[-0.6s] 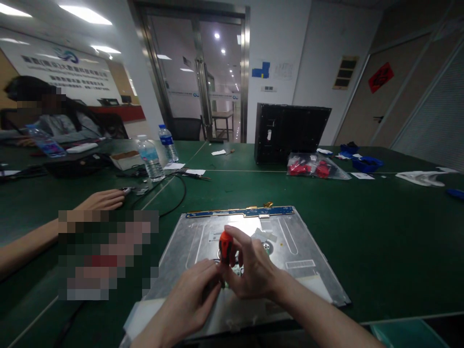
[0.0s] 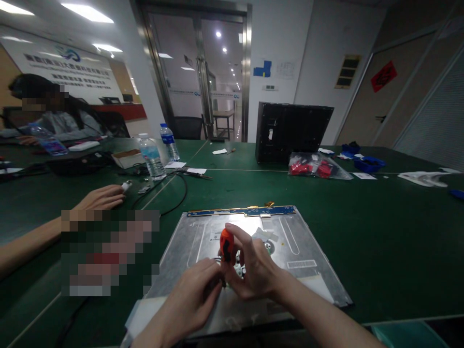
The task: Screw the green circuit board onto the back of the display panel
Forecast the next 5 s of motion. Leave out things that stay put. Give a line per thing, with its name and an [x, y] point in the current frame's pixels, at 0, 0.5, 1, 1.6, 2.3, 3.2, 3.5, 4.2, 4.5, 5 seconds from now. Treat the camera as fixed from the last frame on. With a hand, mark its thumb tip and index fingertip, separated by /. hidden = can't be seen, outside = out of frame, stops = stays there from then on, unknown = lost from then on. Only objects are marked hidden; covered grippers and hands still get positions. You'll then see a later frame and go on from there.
right hand: [225, 266]/[226, 228] [220, 269]/[224, 230] [226, 264]/[226, 226] [217, 267]/[224, 230] [217, 267]/[224, 225] [224, 263]/[226, 220] [226, 263]/[228, 218] [223, 264]/[225, 224] stops

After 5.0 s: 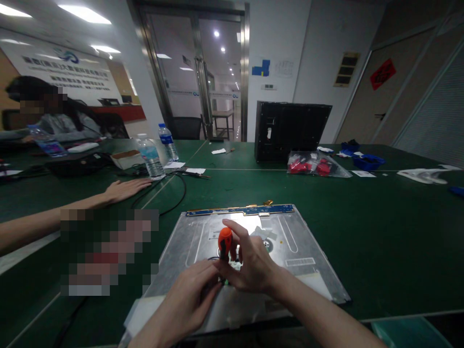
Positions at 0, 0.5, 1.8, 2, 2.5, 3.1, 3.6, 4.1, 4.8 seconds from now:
right hand: [219, 264]/[223, 223] [222, 262]/[225, 218] [219, 266]/[221, 223] [218, 265]/[219, 223] [216, 265]/[218, 224] [224, 265]/[219, 225] [221, 267]/[219, 224] [212, 268]/[221, 223] [210, 271]/[225, 222]

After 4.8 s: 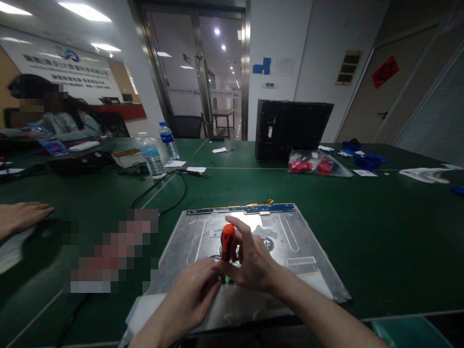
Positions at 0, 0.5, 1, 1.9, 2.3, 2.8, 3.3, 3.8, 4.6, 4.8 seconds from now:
orange and black screwdriver: [228, 248] [227, 247] [227, 248] [292, 199] [290, 214] [289, 215] [289, 216] [289, 216] [284, 217] [283, 218]
left hand: [216, 280]/[226, 282] [217, 281]/[226, 284] [216, 280]/[223, 287] [212, 266]/[217, 267] [222, 235]/[224, 231] [235, 235]/[235, 241] [268, 247]/[265, 245] [271, 250]/[266, 250] [264, 246]/[265, 246] [264, 246]/[265, 246]
right hand: [210, 269]/[226, 221] [224, 263]/[223, 221] [219, 263]/[226, 221] [284, 197]/[289, 185] [279, 204]/[279, 199] [281, 207]/[279, 201] [280, 208]/[279, 201] [279, 207]/[279, 201] [276, 209]/[276, 201] [275, 211]/[275, 202]

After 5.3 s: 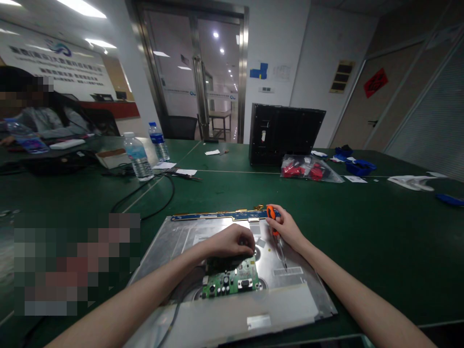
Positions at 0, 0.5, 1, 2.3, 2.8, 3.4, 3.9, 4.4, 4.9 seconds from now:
orange and black screwdriver: [274, 226] [274, 227] [272, 226] [270, 218] [268, 221] [265, 223] stops
right hand: [266, 219]/[265, 209] [265, 220]/[265, 210] [266, 214]/[267, 207] [264, 224]/[276, 197] [264, 229]/[273, 201] [262, 230]/[270, 202] [262, 230]/[271, 202] [260, 236]/[270, 205] [256, 237]/[274, 206]

